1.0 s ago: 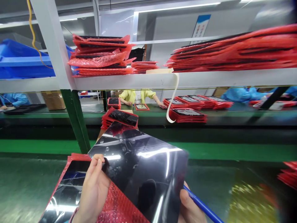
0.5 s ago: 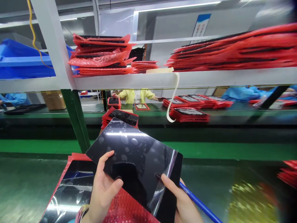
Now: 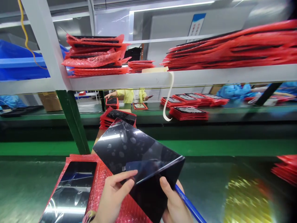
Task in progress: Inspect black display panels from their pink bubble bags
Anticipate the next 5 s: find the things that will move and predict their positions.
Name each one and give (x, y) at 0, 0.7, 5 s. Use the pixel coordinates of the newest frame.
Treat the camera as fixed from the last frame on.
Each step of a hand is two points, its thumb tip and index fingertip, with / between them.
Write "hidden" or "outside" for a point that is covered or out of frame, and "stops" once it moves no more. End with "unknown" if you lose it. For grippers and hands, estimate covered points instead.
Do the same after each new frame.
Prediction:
black display panel with clear film: (139, 168) (120, 159) hidden
blue pen: (190, 205) (153, 196) hidden
left hand: (136, 178)/(136, 172) (96, 165)/(95, 162) unknown
right hand: (157, 176)/(154, 166) (133, 184)/(156, 155) unknown

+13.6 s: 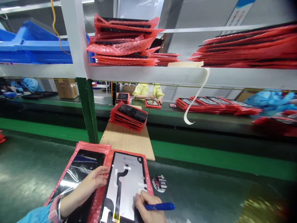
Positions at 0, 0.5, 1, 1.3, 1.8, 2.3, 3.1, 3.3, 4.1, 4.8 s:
black display panel with silver back: (125, 187) (127, 186) (133, 178) (140, 170) (133, 167) (134, 168) (135, 169) (137, 171) (138, 171) (158, 177)
blue pen: (158, 207) (163, 200) (206, 203) (221, 205) (208, 205) (206, 207) (230, 216) (227, 216) (224, 203) (246, 210)
left hand: (106, 182)/(109, 170) (120, 180)/(120, 173) (121, 163)/(123, 154) (124, 154)/(125, 145) (122, 161)/(116, 145) (124, 163)/(116, 147) (126, 162)/(120, 145) (128, 165)/(120, 147) (127, 159)/(125, 146) (137, 181)/(157, 182)
right hand: (136, 194)/(147, 211) (141, 186)/(149, 204) (180, 173)/(164, 178) (179, 168)/(168, 163) (168, 175)/(157, 170) (160, 174)/(161, 183) (174, 181)/(169, 186) (172, 176)/(173, 189) (171, 170)/(162, 168) (210, 189)/(182, 181)

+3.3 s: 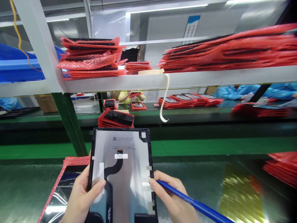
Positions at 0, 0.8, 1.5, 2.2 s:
black display panel with silver back: (122, 178) (123, 179) (141, 180) (151, 177)
blue pen: (195, 203) (194, 191) (201, 193) (218, 218)
left hand: (108, 175)/(103, 157) (108, 168)/(107, 155) (121, 190)/(138, 185) (108, 176)/(109, 187)
right hand: (150, 176)/(154, 188) (151, 171)/(146, 169) (175, 182)/(157, 179) (199, 200)/(165, 188)

